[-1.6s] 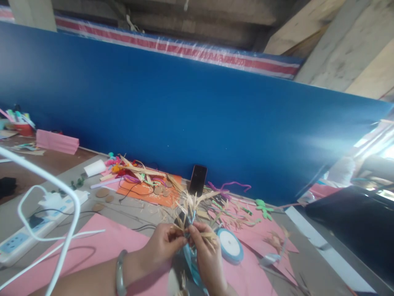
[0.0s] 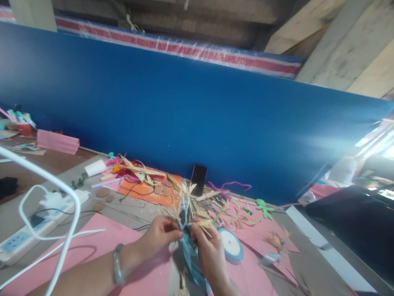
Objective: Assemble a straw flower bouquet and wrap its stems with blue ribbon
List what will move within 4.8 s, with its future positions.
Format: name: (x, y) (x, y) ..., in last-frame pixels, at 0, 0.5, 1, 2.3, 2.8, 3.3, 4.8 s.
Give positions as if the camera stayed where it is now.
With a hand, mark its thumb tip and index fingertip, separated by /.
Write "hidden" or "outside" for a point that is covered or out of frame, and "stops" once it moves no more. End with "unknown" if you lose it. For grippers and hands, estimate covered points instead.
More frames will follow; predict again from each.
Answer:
straw flower bouquet: (186, 215) (182, 212) (180, 211) (177, 212) (179, 218) (184, 220) (189, 222)
light blue ribbon: (188, 253) (187, 251) (189, 263) (172, 238) (187, 256) stops
left hand: (186, 233)/(182, 238) (183, 225)/(179, 230) (183, 225)/(178, 230) (179, 220)/(175, 224) (182, 226)/(177, 230) (188, 234)/(181, 240) (188, 234)/(181, 242)
right hand: (194, 223)/(192, 226) (186, 227)/(187, 221) (176, 232)/(175, 237) (174, 236)/(174, 244) (182, 234)/(184, 222) (188, 232)/(187, 226) (192, 225)/(193, 229)

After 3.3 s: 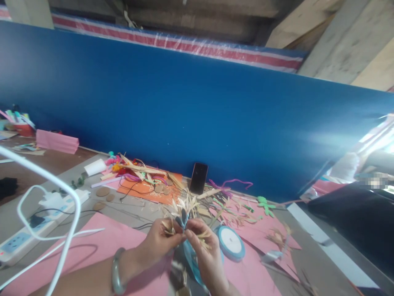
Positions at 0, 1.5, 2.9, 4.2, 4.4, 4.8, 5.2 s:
straw flower bouquet: (184, 219) (190, 220) (179, 207) (185, 205) (185, 205) (183, 205) (182, 204)
light blue ribbon: (189, 256) (189, 257) (187, 257) (186, 252) (187, 253) (178, 227) (175, 227)
left hand: (188, 233)/(182, 238) (189, 233)/(182, 241) (180, 220)/(175, 227) (184, 231)/(181, 222) (183, 226)/(181, 223) stops
right hand: (189, 231)/(188, 225) (192, 224)/(193, 228) (179, 229)/(177, 230) (180, 228)/(180, 234) (180, 228)/(180, 234) (178, 229)/(178, 235) (178, 229)/(180, 239)

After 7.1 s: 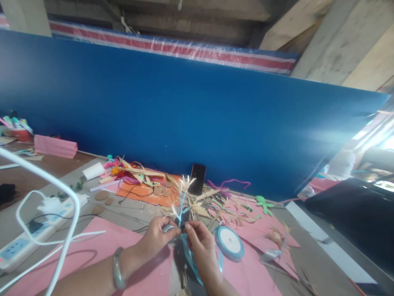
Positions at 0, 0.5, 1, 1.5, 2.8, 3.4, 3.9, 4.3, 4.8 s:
straw flower bouquet: (182, 206) (182, 208) (181, 208) (188, 206) (181, 212) stops
light blue ribbon: (187, 250) (187, 251) (187, 253) (186, 252) (186, 252) (174, 237) (174, 240) (173, 240) (186, 257)
left hand: (180, 229)/(178, 232) (182, 230)/(180, 237) (184, 234)/(183, 238) (178, 231)/(181, 239) (183, 232)/(180, 226) (179, 226)/(179, 228) (178, 225)/(174, 222) (178, 222)/(176, 223) (179, 227)/(176, 229)
right hand: (187, 223)/(187, 228) (186, 223)/(186, 229) (184, 225)/(184, 233) (188, 222)/(187, 231) (183, 230)/(183, 236) (181, 232)/(181, 237) (182, 232)/(181, 235) (179, 231)/(178, 233) (181, 228)/(180, 236)

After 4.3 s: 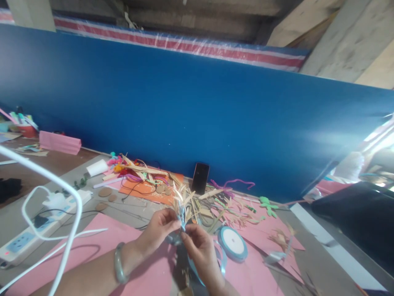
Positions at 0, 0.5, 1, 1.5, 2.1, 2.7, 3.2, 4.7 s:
light blue ribbon: (176, 239) (189, 257) stops
left hand: (182, 221)/(179, 222) (182, 226)/(179, 228) (183, 221)/(178, 234) (183, 222)/(178, 229) (183, 223)/(179, 237) unknown
right hand: (182, 231)/(181, 232) (184, 228)/(183, 236) (182, 233)/(181, 240) (185, 233)/(181, 240) (187, 237)/(183, 244) (186, 236)/(185, 244) (188, 234)/(185, 239) (184, 230)/(183, 238)

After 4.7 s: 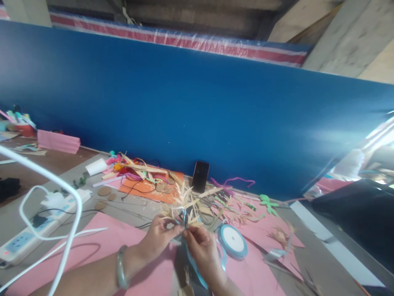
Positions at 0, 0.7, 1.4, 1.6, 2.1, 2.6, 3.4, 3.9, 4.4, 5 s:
straw flower bouquet: (185, 213) (186, 211) (181, 208) (183, 205) (191, 206) (194, 209) (185, 208) (182, 210) (184, 210) (186, 210)
light blue ribbon: (190, 257) (192, 254) (178, 233) (178, 232) (189, 246) (190, 247) (176, 238) (173, 237) (173, 237) (175, 239)
left hand: (185, 224)/(183, 227) (179, 227)/(185, 223) (183, 217)/(183, 222) (183, 219)/(182, 224) (187, 227)/(182, 231) (191, 236)/(181, 240) (183, 218)/(184, 216) (184, 221)/(180, 220) (182, 226)/(182, 217) (181, 219)/(181, 221)
right hand: (184, 229)/(183, 236) (185, 228)/(185, 230) (184, 229)/(182, 232) (185, 227)/(183, 229) (189, 222)/(189, 223) (191, 222)/(190, 227) (184, 229)/(183, 235) (182, 228)/(180, 238) (183, 229)/(183, 236) (185, 230)/(186, 234)

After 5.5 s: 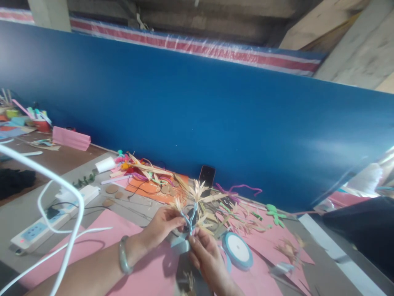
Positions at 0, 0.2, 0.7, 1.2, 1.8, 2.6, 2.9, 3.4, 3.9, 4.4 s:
light blue ribbon: (181, 243) (181, 243) (180, 243) (178, 243) (176, 242) (179, 244) (183, 243) (180, 244) (194, 250) (191, 247)
left hand: (188, 218)/(185, 227) (189, 218)/(183, 227) (188, 222)/(185, 229) (188, 223)/(184, 224) (184, 226)/(184, 218) (189, 223)/(183, 234) (190, 226)/(187, 224) (189, 221)/(184, 231) (194, 234)/(193, 230) (196, 235)/(188, 243)
right hand: (191, 234)/(190, 239) (191, 233)/(189, 239) (191, 234)/(188, 239) (188, 235)/(185, 242) (186, 237)/(185, 244) (190, 236)/(189, 240) (192, 233)/(193, 236) (189, 234)/(188, 240) (195, 230)/(194, 233) (190, 235)/(191, 238)

